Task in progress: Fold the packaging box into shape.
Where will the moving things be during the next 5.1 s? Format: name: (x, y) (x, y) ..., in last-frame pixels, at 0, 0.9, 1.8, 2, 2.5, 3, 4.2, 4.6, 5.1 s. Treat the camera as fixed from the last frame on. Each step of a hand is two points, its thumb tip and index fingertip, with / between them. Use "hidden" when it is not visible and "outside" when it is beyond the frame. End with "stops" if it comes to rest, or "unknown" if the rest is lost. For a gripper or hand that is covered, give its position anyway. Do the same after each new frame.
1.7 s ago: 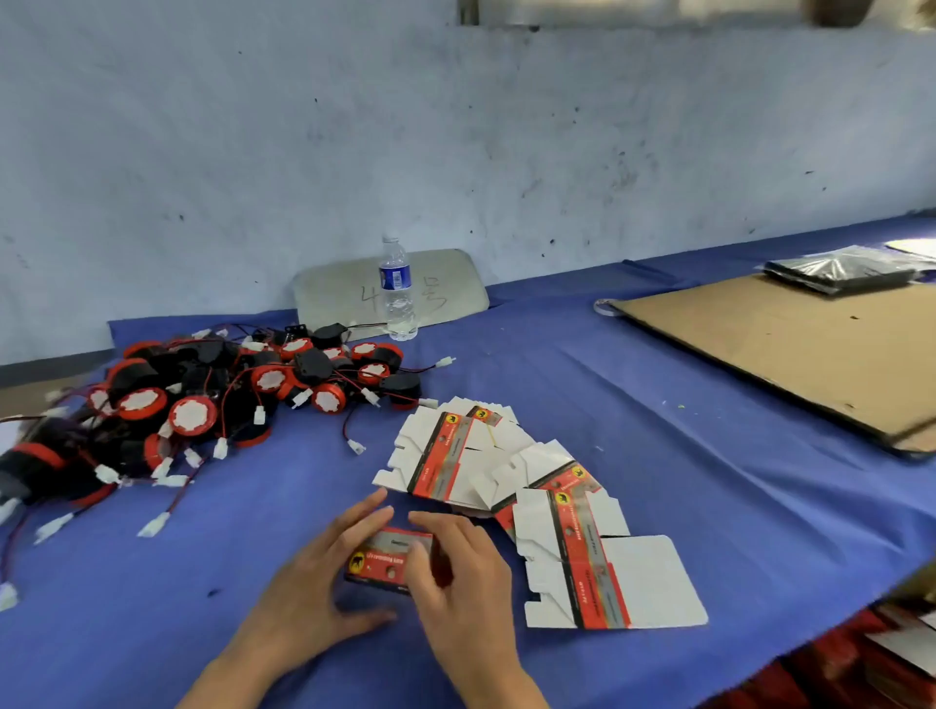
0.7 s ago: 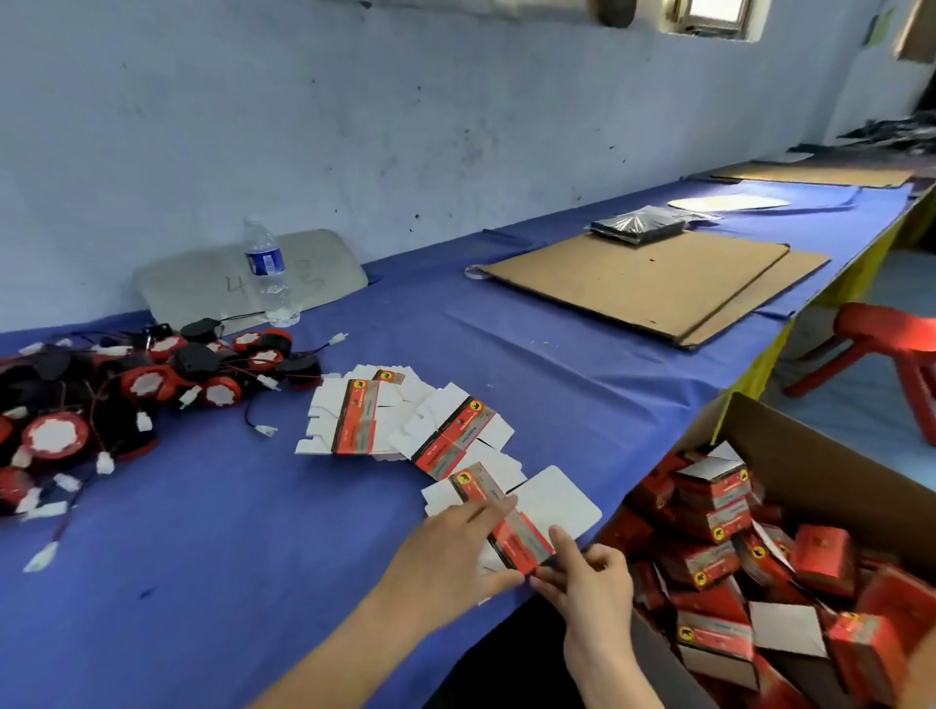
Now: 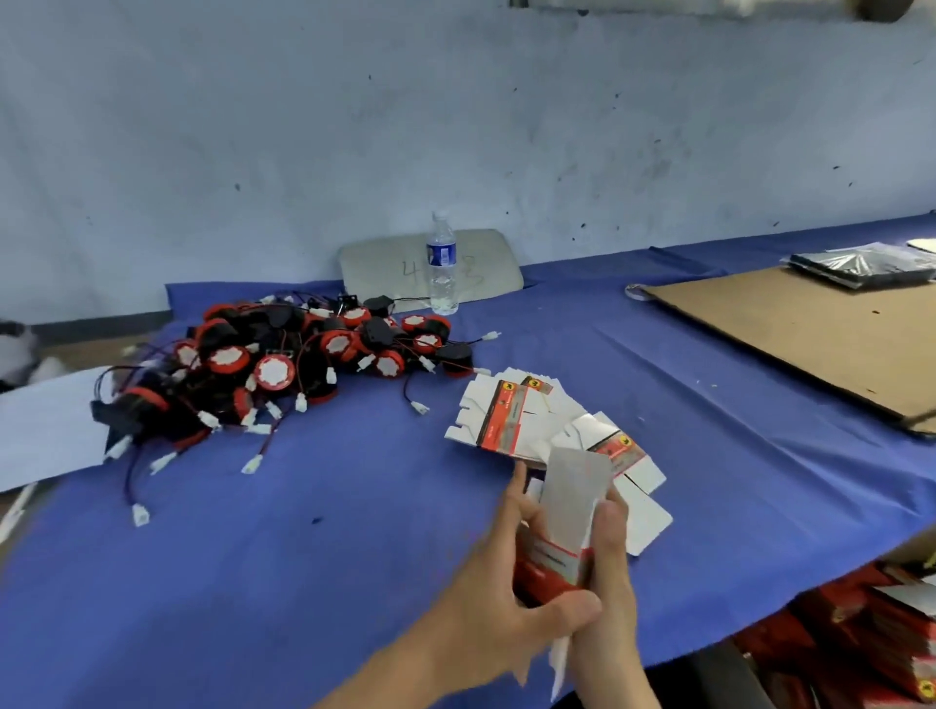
red packaging box: (560, 544) (434, 585) (482, 535) (476, 500) (470, 517) (458, 528) (479, 552) (492, 546) (502, 543)
left hand: (590, 595)/(548, 515) (432, 607)/(418, 602) (452, 495)/(439, 498) (471, 500)/(433, 437) (471, 526)/(470, 494) (434, 459)/(457, 487) (471, 499)/(479, 501) (524, 555)/(504, 527) (510, 558)/(530, 532)
right hand: (592, 501)/(579, 457) (421, 683)/(405, 493) (458, 515)/(488, 496) (453, 497)/(485, 472) (433, 518)/(472, 481) (523, 443)/(507, 440) (477, 487)/(455, 478) (490, 458)/(454, 480) (520, 486)/(470, 462)

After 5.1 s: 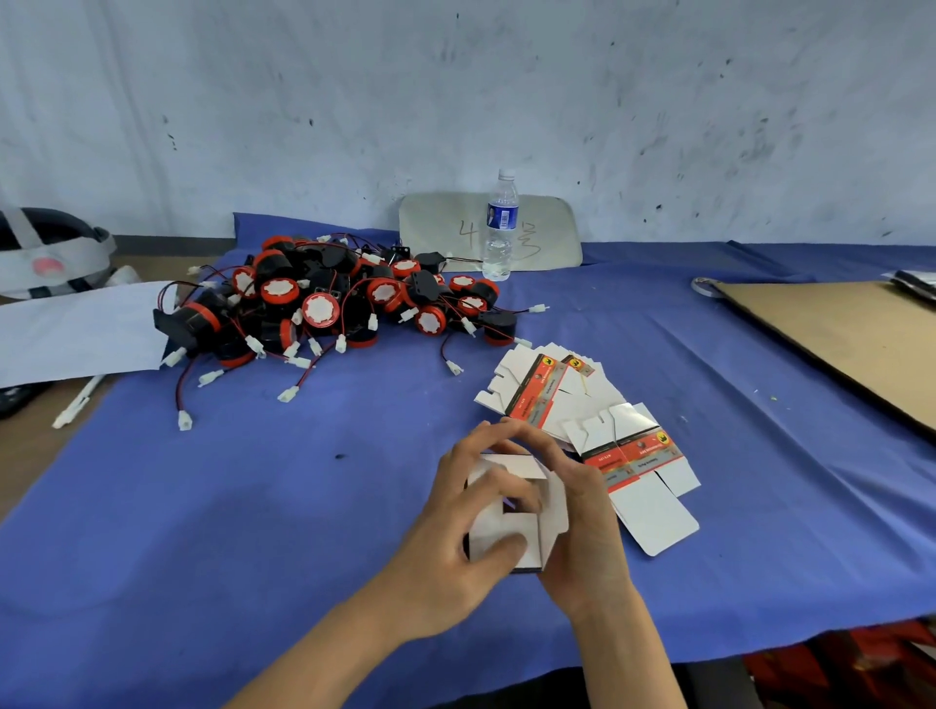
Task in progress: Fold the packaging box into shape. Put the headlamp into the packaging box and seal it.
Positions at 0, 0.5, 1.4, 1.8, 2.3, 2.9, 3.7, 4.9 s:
red packaging box: (515, 512) (494, 492) (469, 451) (480, 390) (454, 432) (453, 442) (451, 440) (443, 446)
black and red headlamp with wire: (319, 310) (319, 310) (319, 310) (319, 310) (328, 269) (447, 427) hidden hidden
left hand: (521, 528)/(547, 506) (475, 465)/(501, 432) (427, 411)/(459, 388) (365, 328)/(373, 286) (343, 261)/(334, 251) (453, 445)/(475, 399) (456, 453)/(468, 438) (464, 452)/(463, 416)
right hand: (544, 459)/(496, 427) (479, 483)/(485, 404) (485, 441)/(499, 407) (454, 430)/(454, 398) (466, 429)/(463, 435) (565, 388)/(567, 382) (492, 399)/(493, 393) (471, 423)/(462, 425)

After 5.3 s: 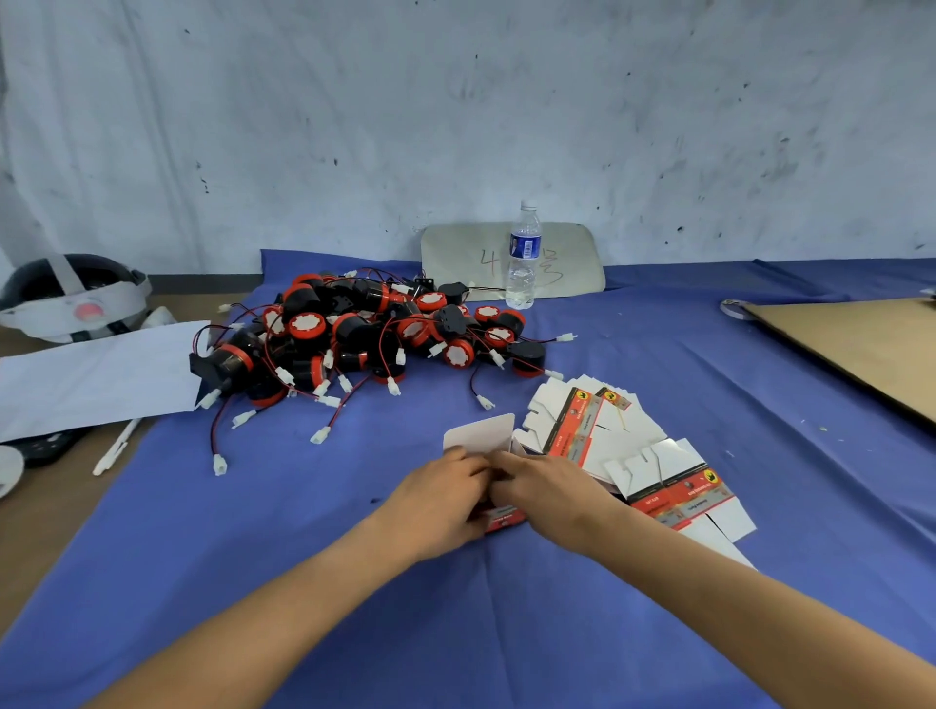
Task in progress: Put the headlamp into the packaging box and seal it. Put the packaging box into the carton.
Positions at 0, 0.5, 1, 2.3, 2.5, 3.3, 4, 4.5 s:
red packaging box: (488, 482) (484, 487) (489, 486) (494, 515) (494, 517) (473, 511) (497, 511) outside
left hand: (494, 505)/(497, 479) (502, 509)/(485, 484) (477, 510)/(490, 462) (502, 528)/(495, 518) (494, 523)/(499, 514) (457, 504)/(476, 479) (458, 496)/(471, 489) (448, 496)/(473, 506)
right hand: (517, 484)/(495, 485) (509, 475)/(503, 479) (514, 495)/(502, 499) (478, 477)/(466, 469) (482, 482)/(476, 464) (481, 520)/(463, 481) (503, 537)/(480, 497) (872, 565)/outside

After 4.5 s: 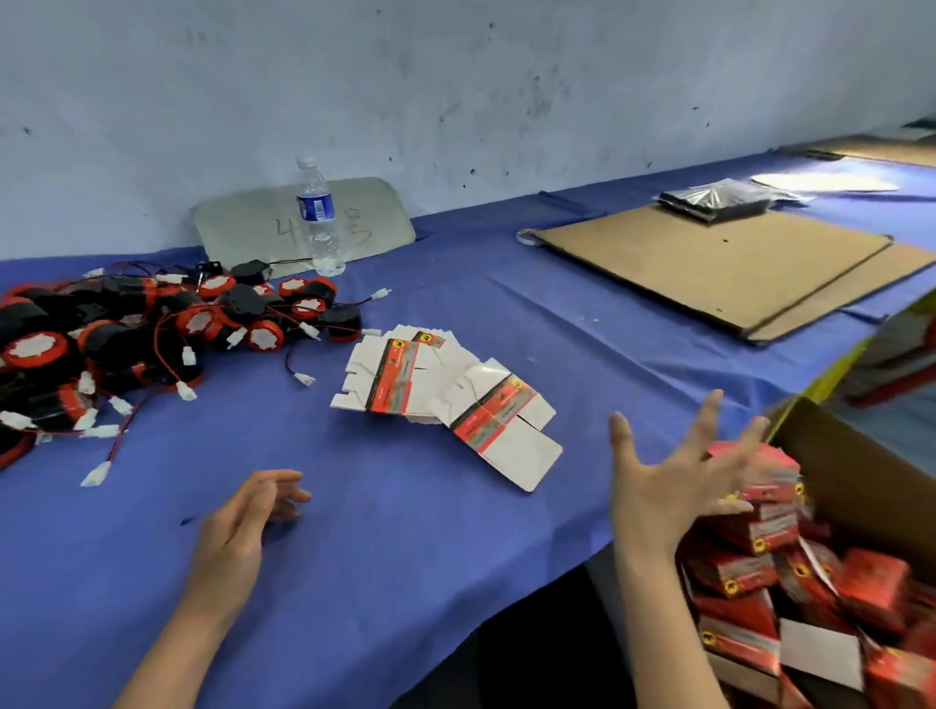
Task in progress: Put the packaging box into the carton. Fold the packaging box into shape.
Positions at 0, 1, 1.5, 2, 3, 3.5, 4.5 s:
red packaging box: (494, 418) (376, 464) (356, 481) (346, 478) (329, 490) (333, 502) (336, 526)
left hand: (268, 485)/(301, 484) (389, 470)/(333, 420) (360, 478)/(298, 415) (366, 505)/(274, 427) (277, 472)/(258, 472) (244, 462)/(305, 473) (256, 425)/(303, 429)
right hand: (613, 410)/(711, 393) (355, 508)/(385, 380) (368, 452)/(368, 415) (366, 447)/(365, 407) (331, 479)/(333, 455) (343, 441)/(378, 470) (322, 517)/(310, 418)

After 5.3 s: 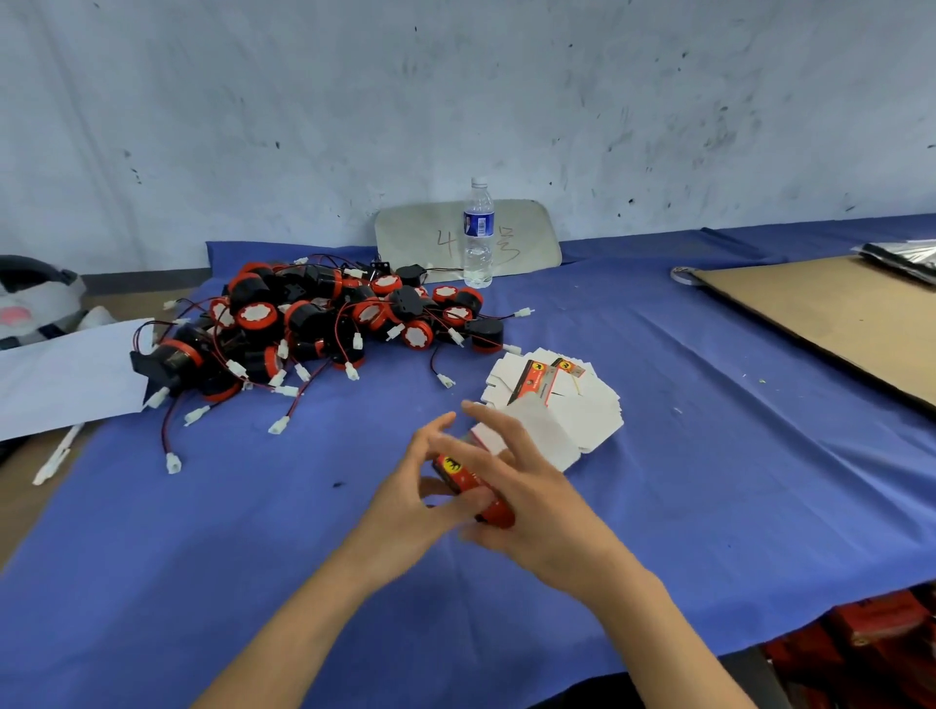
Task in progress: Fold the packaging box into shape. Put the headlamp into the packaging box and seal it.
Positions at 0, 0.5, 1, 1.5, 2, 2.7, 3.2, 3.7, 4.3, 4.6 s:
red packaging box: (494, 468) (422, 442) (425, 438) (425, 436) (415, 430) (411, 436) (408, 425) (403, 427) (407, 430) (413, 431)
black and red headlamp with wire: (408, 304) (408, 304) (403, 302) (452, 343) (406, 424) (415, 445) (400, 435) (405, 437) stops
left hand: (499, 489)/(469, 415) (434, 474)/(409, 437) (436, 466)/(410, 436) (435, 467)/(412, 417) (428, 453)/(411, 401) (431, 459)/(421, 401) (432, 448)/(402, 393) (437, 450)/(401, 382) (433, 451)/(397, 386) (431, 449)/(392, 384)
right hand: (456, 525)/(427, 433) (452, 351)/(451, 328) (393, 320)/(406, 287) (458, 343)/(474, 329) (454, 430)/(440, 427) (452, 439)/(439, 434) (443, 405)/(439, 397) (439, 429)/(420, 403) (431, 408)/(432, 394) (438, 418)/(426, 417)

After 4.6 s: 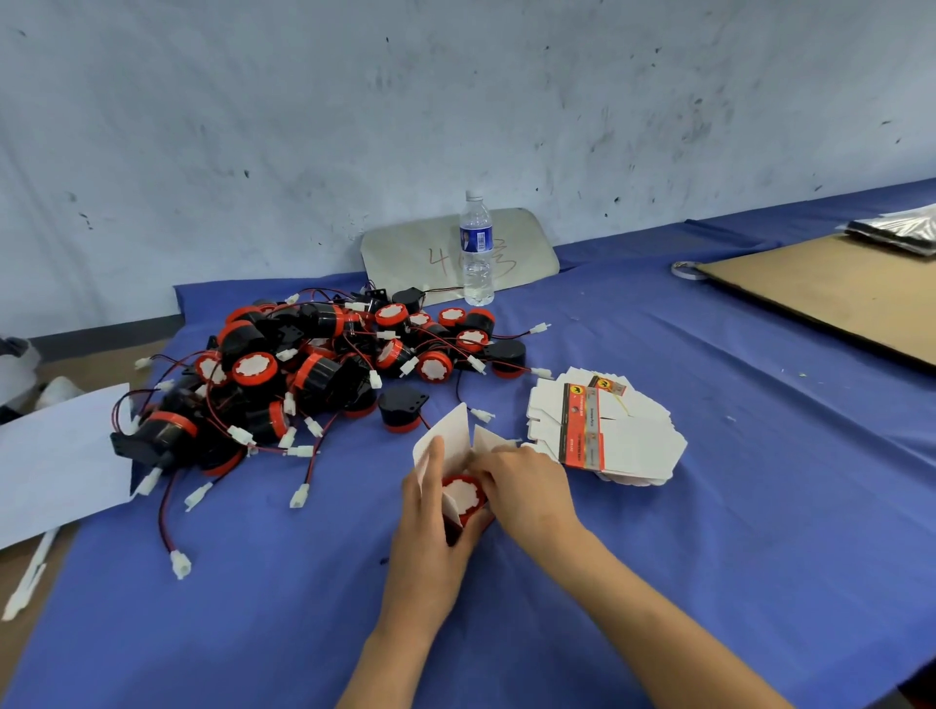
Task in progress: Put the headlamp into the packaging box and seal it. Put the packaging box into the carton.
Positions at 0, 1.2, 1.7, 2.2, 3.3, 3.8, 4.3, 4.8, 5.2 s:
red packaging box: (464, 485) (460, 483) (491, 499) (490, 502) (487, 503) (481, 503) (475, 503) (663, 514) outside
left hand: (492, 506)/(441, 438) (478, 511)/(454, 453) (478, 512)/(503, 479) (480, 511)/(500, 480) (453, 503)/(457, 498) (448, 494)/(445, 490) (445, 498)/(452, 493) (432, 495)/(448, 481) (429, 498)/(446, 489)
right hand: (486, 464)/(469, 463) (481, 508)/(487, 502) (452, 431)/(458, 442) (481, 476)/(453, 452) (477, 495)/(451, 473) (470, 504)/(448, 465) (482, 525)/(450, 464) (695, 527)/(672, 492) outside

